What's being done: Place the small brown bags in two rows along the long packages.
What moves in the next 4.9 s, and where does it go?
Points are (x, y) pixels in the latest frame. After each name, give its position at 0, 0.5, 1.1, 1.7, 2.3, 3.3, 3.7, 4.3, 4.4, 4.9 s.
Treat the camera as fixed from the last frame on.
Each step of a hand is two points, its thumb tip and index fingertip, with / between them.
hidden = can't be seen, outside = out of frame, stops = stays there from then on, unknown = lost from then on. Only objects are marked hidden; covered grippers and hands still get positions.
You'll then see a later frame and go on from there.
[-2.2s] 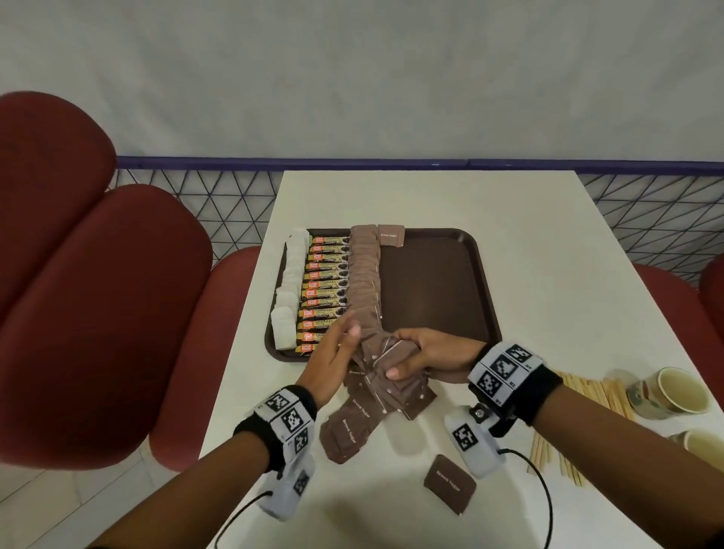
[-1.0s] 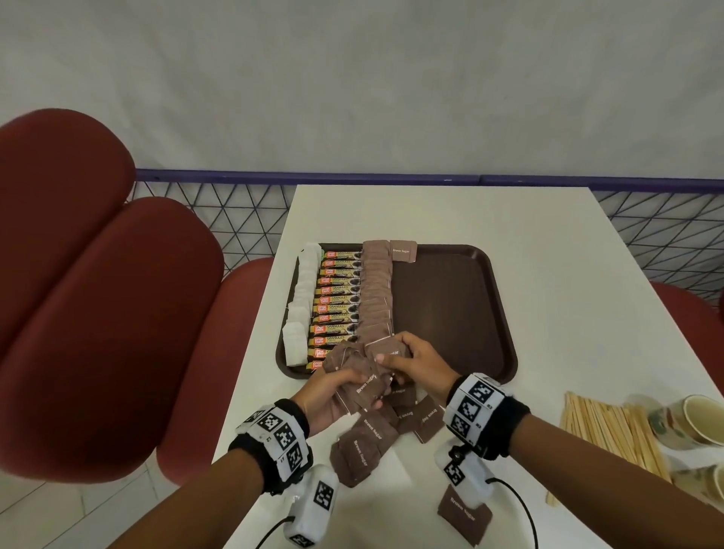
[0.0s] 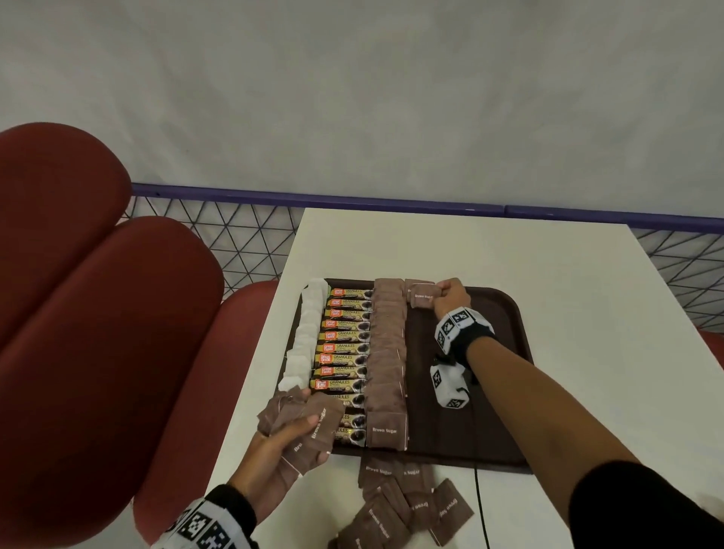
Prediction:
bunch of small brown sugar bags: (300, 424) (300, 416) (324, 411) (314, 414) (297, 400) (296, 404) (294, 407) (294, 400) stops
small brown sugar bag: (325, 420) (320, 411) (353, 406) (423, 324) (420, 302) (421, 306) (421, 306) hidden hidden hidden
small brown sugar bag: hidden hidden hidden hidden (384, 428) (386, 432) (384, 420) (420, 306) stops
left hand: (320, 424)/(319, 392) (315, 423)/(319, 383) (347, 416)/(343, 382) (330, 414)/(341, 389) (312, 397)/(315, 374) (310, 408)/(318, 386) (308, 412)/(316, 389) (308, 405)/(315, 383) stops
right hand: (444, 302)/(439, 290) (435, 302)/(438, 287) (372, 360)/(369, 348) (428, 334)/(431, 326) (423, 306)/(433, 304) (381, 419)/(389, 378) (385, 411)/(387, 395) (428, 303)/(419, 300) (426, 302)/(419, 299) (435, 300)/(427, 282)

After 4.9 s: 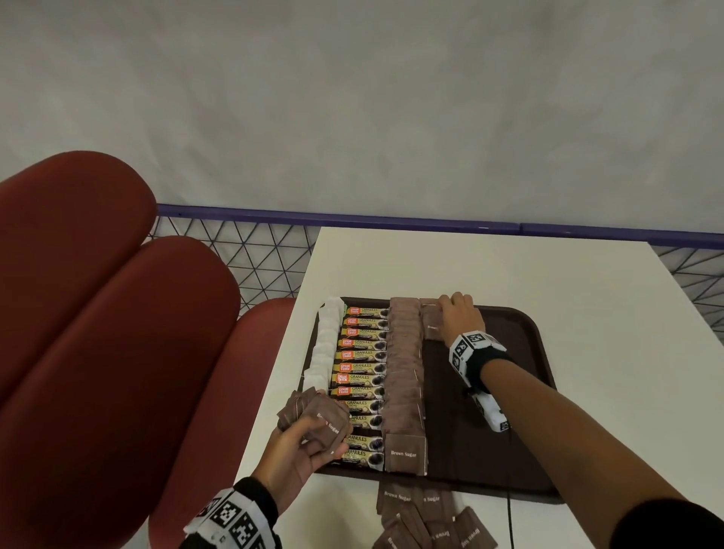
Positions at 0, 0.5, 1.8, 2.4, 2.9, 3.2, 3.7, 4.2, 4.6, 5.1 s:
bunch of small brown sugar bags: (315, 418) (336, 418) (324, 415) (319, 412) (333, 404) (342, 412) (341, 413) (333, 411) (324, 412) (326, 407)
small brown sugar bag: hidden (356, 430) (443, 333) (439, 333) (445, 340) (445, 340) (445, 340) hidden hidden hidden
small brown sugar bag: hidden hidden (345, 413) (339, 410) (357, 405) (372, 417) (393, 396) (448, 337) (439, 340) (438, 341)
left hand: (328, 422)/(336, 402) (356, 424)/(352, 395) (338, 418)/(337, 393) (332, 416)/(329, 391) (347, 405)/(340, 381) (365, 416)/(359, 393) (359, 420)/(357, 395) (348, 410)/(343, 392) (334, 415)/(340, 396) (346, 416)/(343, 390)
right hand: (452, 319)/(443, 301) (393, 367)/(400, 365) (452, 339)/(456, 337) (447, 332)/(460, 318) (394, 357)/(396, 346) (374, 414)/(358, 371) (395, 393)/(387, 380) (457, 341)/(460, 343) (445, 343)/(448, 345) (444, 335)/(463, 319)

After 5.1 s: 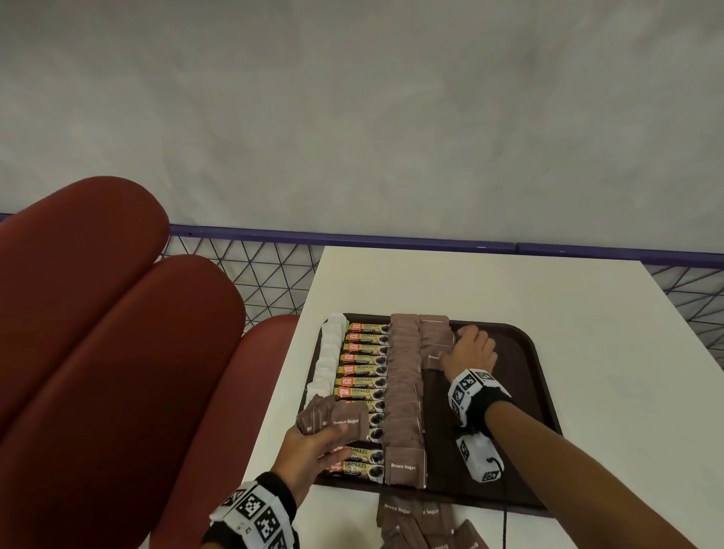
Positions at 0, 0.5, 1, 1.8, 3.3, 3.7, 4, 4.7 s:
bunch of small brown sugar bags: (328, 419) (343, 420) (336, 426) (326, 424) (333, 426) (325, 423) (329, 423) (349, 425)
small brown sugar bag: (350, 421) (365, 421) (375, 407) (437, 362) hidden hidden hidden hidden
small brown sugar bag: hidden hidden hidden (343, 423) (435, 371) (439, 369) stops
small brown sugar bag: hidden hidden hidden hidden hidden hidden (342, 419) (387, 417)
left hand: (347, 428)/(344, 403) (363, 427)/(361, 406) (349, 421)/(355, 403) (340, 427)/(337, 408) (344, 423)/(347, 407) (338, 420)/(336, 407) (340, 426)/(337, 410) (370, 426)/(370, 409)
right hand: (443, 351)/(461, 334) (386, 396)/(390, 388) (383, 408)/(387, 401) (447, 364)/(452, 367) (441, 377)/(446, 369) (443, 375)/(450, 367) (442, 370)/(458, 359) (370, 422)/(383, 399)

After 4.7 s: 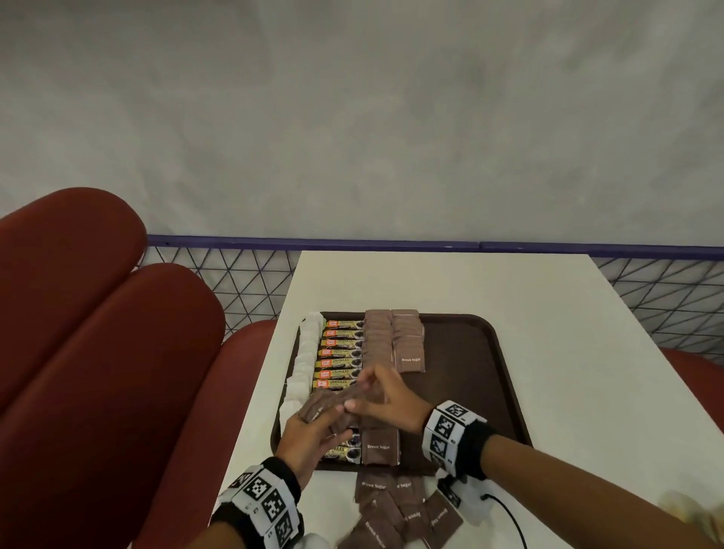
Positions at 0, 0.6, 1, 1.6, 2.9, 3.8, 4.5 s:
pile of small brown sugar bags: (397, 512) (397, 512) (397, 512) (397, 512) (397, 512) (387, 526) (392, 521)
small brown sugar bag: (361, 397) (372, 380) (411, 365) (406, 365) hidden hidden hidden
small brown sugar bag: hidden hidden hidden (321, 402) (410, 373) (411, 382) (411, 382)
left hand: (345, 406)/(345, 392) (331, 399)/(335, 391) (323, 404)/(327, 398) (321, 404)/(324, 392) (317, 464)/(332, 458) outside/(364, 486) outside/(371, 485)
right hand: (344, 401)/(357, 383) (375, 387)/(380, 378) (415, 366)/(424, 367) (406, 359)/(414, 348) (423, 374)/(415, 373) outside/(440, 515) outside/(410, 487)

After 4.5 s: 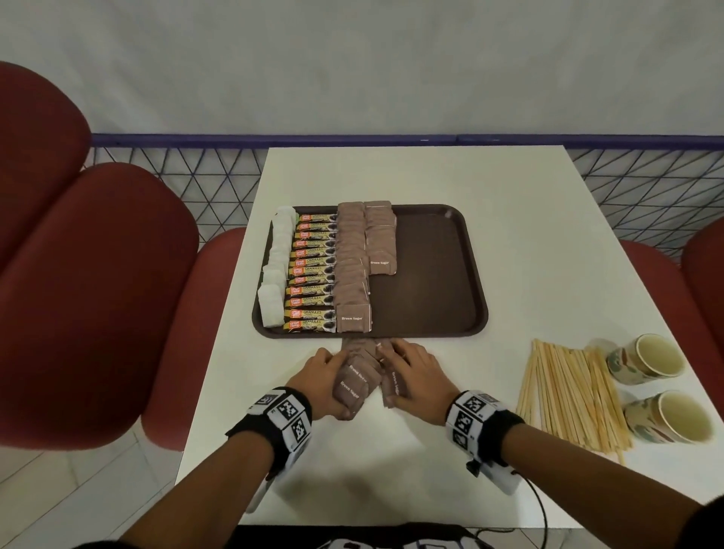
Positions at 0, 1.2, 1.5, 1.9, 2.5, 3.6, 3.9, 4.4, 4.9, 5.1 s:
pile of small brown sugar bags: (365, 376) (362, 375) (356, 376) (357, 380) (348, 381) (359, 372) (346, 351) (340, 343) (312, 335) (310, 335)
left hand: (352, 415)/(347, 347) (355, 407)/(348, 349) (340, 385)/(334, 341) (341, 384)/(339, 355) (341, 387)/(340, 373) (317, 351)/(316, 340) (325, 338)/(324, 321) (343, 317)/(345, 314) (328, 326)/(325, 312) (327, 321)/(328, 317)
right hand: (384, 399)/(380, 345) (344, 385)/(362, 349) (355, 382)/(369, 354) (346, 397)/(369, 346) (357, 394)/(361, 355) (372, 377)/(364, 351) (351, 360)/(351, 328) (319, 347)/(333, 316) (368, 381)/(357, 346) (372, 375)/(362, 357)

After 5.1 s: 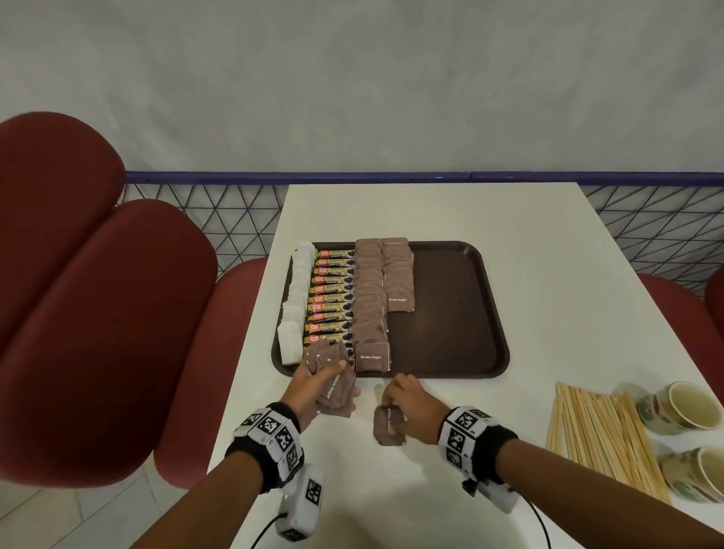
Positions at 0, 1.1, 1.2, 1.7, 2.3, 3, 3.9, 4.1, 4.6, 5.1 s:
pile of small brown sugar bags: (330, 377) (320, 380) (320, 379) (332, 373) (339, 369) (329, 372) (328, 367) (329, 363) (327, 370) (318, 368)
small brown sugar bag: (389, 424) (400, 305) (401, 306) (402, 309) (402, 309) hidden hidden hidden hidden hidden
small brown sugar bag: hidden hidden hidden (341, 383) (366, 357) (404, 311) (393, 314) (403, 313) (403, 313) hidden
small brown sugar bag: hidden hidden hidden hidden hidden hidden hidden (342, 360) (372, 350) (400, 321)
left hand: (348, 362)/(348, 358) (335, 362)/(332, 349) (335, 360)/(336, 351) (344, 353)/(350, 356) (350, 354)/(353, 348) (338, 353)/(342, 350) (340, 371)/(342, 353) (346, 368)/(339, 346) (338, 376)/(342, 355) (333, 368)/(332, 352)
right hand: (392, 418)/(381, 398) (407, 310)/(415, 300) (408, 311)/(417, 300) (359, 351)/(375, 342) (360, 370)/(379, 355) (416, 312)/(412, 306) (380, 319)/(383, 298) (352, 340)/(362, 339) (374, 345)/(378, 337) (410, 318)/(399, 318)

